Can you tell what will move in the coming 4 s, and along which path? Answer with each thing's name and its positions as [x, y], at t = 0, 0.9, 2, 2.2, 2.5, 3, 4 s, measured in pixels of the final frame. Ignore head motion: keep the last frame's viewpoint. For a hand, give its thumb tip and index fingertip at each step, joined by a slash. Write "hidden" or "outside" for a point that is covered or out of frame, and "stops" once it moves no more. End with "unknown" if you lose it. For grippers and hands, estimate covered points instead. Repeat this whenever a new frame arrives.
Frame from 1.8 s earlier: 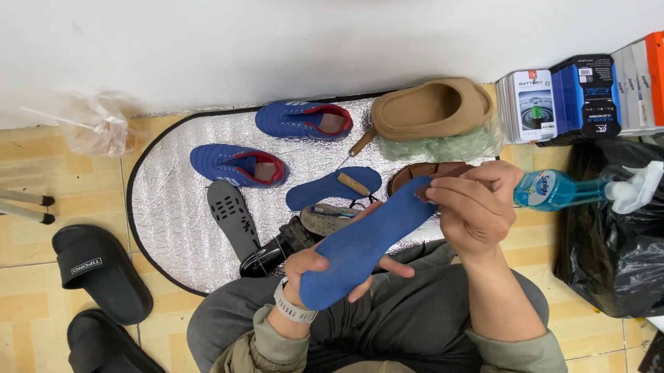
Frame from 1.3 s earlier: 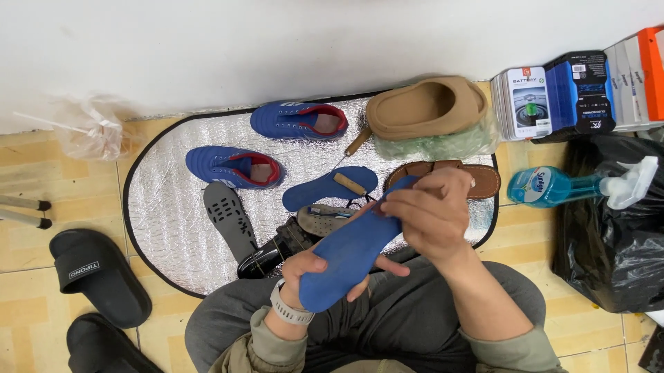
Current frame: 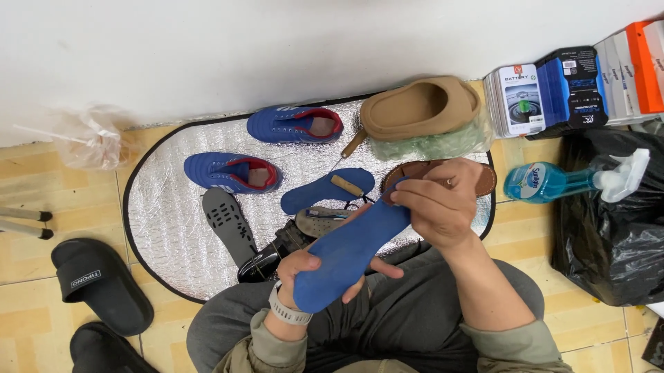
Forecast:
blue insole: [351, 247] [347, 246] [352, 246] [357, 248] [356, 262] [348, 264] [343, 285]
small brown sandpaper piece: [390, 197] [372, 208] [392, 209] [434, 188] [410, 195] [397, 191] [361, 231]
left hand: [317, 261]/[370, 209] [318, 260]/[373, 212] [313, 264]/[368, 214] [311, 271]/[370, 214] [306, 291]/[377, 218] [321, 247]/[383, 233] [341, 244]/[379, 218]
right hand: [404, 199]/[391, 196] [398, 191]/[368, 214] [412, 190]/[391, 211] [435, 182]/[437, 180] [415, 199]/[413, 194] [404, 195]/[402, 187] [368, 231]/[360, 228]

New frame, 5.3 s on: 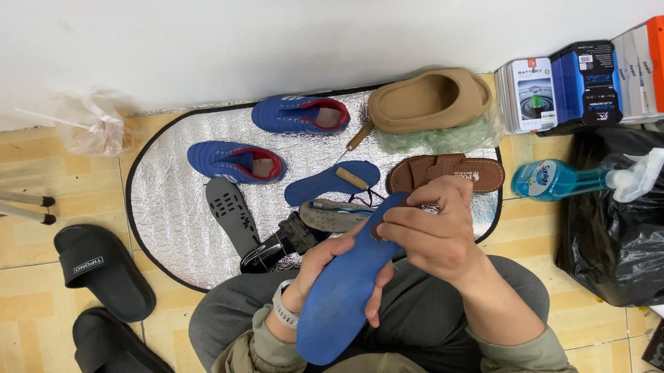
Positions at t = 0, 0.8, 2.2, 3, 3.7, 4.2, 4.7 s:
blue insole: [351, 278] [292, 235] [304, 226] [331, 235] [338, 239] [295, 209] [297, 204]
awl with pale wooden handle: [355, 181] [355, 181] [421, 159] [414, 221] [416, 210] [410, 223] [368, 212]
small brown sandpaper piece: [377, 232] hidden hidden [310, 209] stops
left hand: [350, 238]/[393, 220] [272, 219]/[294, 184] [267, 216]/[332, 207] [294, 209]/[349, 208] [308, 223]/[357, 222] [274, 236]/[307, 192] [283, 240]/[303, 179]
right hand: [392, 236]/[378, 227] [380, 179]/[383, 177] [408, 179]/[407, 157] [374, 229]/[401, 211] [369, 215]/[392, 206] [386, 217]/[379, 196] [376, 203]/[363, 180]

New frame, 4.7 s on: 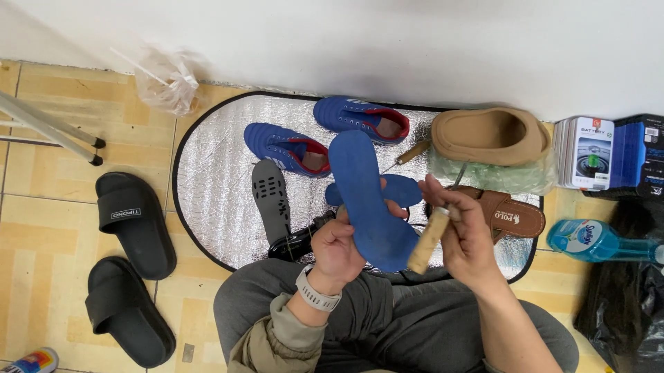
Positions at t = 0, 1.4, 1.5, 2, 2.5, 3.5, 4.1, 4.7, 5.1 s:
blue insole: [368, 202] [380, 234] [386, 245] [377, 257] [368, 267] stops
awl with pale wooden handle: [436, 226] [472, 212] [476, 208] [471, 214] [460, 218] [463, 223] [466, 223] [464, 219] [458, 224]
left hand: [348, 232]/[378, 180] [360, 222]/[403, 199] [367, 231]/[406, 225] [368, 226]/[410, 239] [368, 225]/[410, 240] [370, 228]/[407, 250] [380, 231]/[413, 247] [375, 226]/[411, 242] [374, 227]/[409, 243]
right hand: [444, 219]/[441, 194] [454, 214]/[432, 211] [454, 213]/[436, 208] [451, 230]/[440, 219] [442, 231]/[429, 223] [442, 233]/[429, 225] [448, 237]/[433, 229] [445, 233]/[431, 225] [442, 235]/[425, 231]

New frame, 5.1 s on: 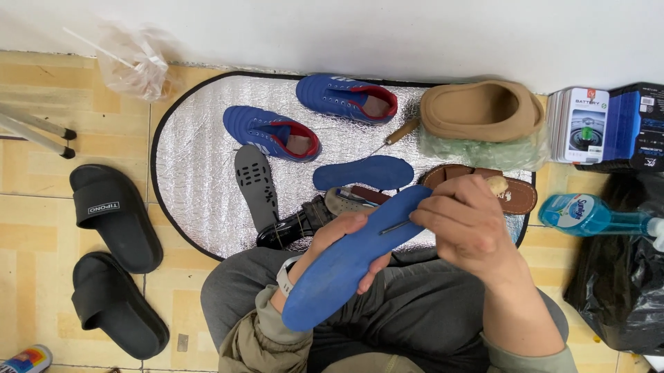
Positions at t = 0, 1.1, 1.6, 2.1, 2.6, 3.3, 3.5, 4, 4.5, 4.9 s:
awl with pale wooden handle: [447, 206] [455, 197] [455, 197] [459, 192] [432, 209] [426, 211] [422, 212] [424, 202] [418, 204] [418, 202]
left hand: [359, 213]/[397, 228] [362, 213]/[398, 229] [363, 212]/[399, 227] [354, 204]/[392, 225] [358, 208]/[389, 230] [356, 207]/[390, 226] [357, 200]/[389, 221] [357, 200]/[394, 218] [359, 198]/[382, 225] [359, 199]/[384, 226]
right hand: [431, 219]/[414, 215] [436, 208]/[422, 203] [434, 206]/[422, 203] [443, 202]/[428, 199] [413, 229]/[399, 214] [408, 228]/[394, 215] [398, 230]/[386, 218] [405, 216]/[393, 208] [392, 226]/[384, 213] [400, 227]/[387, 214]

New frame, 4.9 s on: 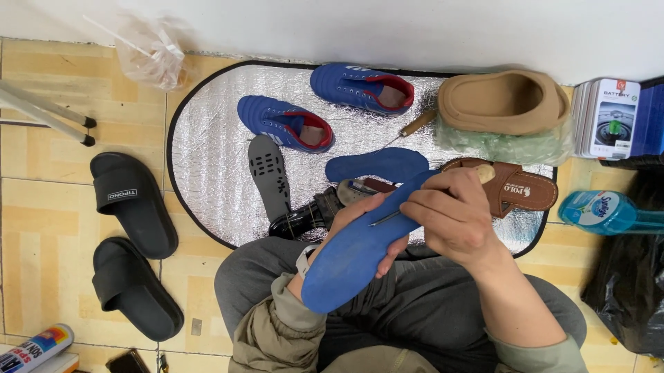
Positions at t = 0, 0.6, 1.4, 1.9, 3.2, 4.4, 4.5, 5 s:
blue insole: [366, 240] [370, 237] [368, 244] [366, 243] [372, 227] [383, 198] [379, 196] [398, 207]
awl with pale wooden handle: [436, 197] [418, 210] [426, 201] [429, 201] [446, 206] [415, 205] [412, 204] [427, 206]
left hand: [374, 192]/[399, 221] [368, 187]/[400, 220] [373, 195]/[397, 230] [369, 191]/[403, 223] [354, 202]/[393, 203] [382, 206]/[384, 173] [383, 206]/[382, 174] [393, 224]/[400, 227]
right hand: [415, 222]/[402, 209] [390, 241]/[385, 225] [397, 243]/[393, 216] [400, 241]/[396, 217] [461, 201]/[433, 206] [420, 210]/[412, 204] [416, 208]/[409, 203] [429, 218]/[432, 202]

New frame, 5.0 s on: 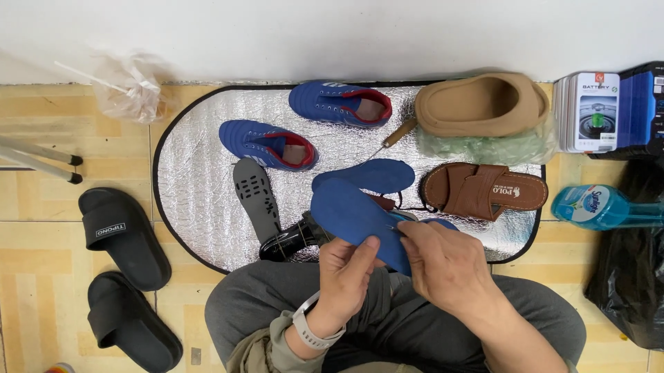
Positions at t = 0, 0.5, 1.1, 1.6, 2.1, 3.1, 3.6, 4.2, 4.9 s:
awl with pale wooden handle: [400, 225] [395, 224] [390, 232] [393, 225] [394, 223] [393, 222] [390, 225] [388, 226] [385, 230]
right hand: [405, 237]/[405, 222] [403, 234]/[401, 221] [401, 245]/[393, 228] [403, 239]/[397, 228] [404, 238]/[398, 225] [400, 235]/[395, 224] [398, 237]/[393, 229] [397, 236]/[391, 232] [395, 242]/[387, 231]

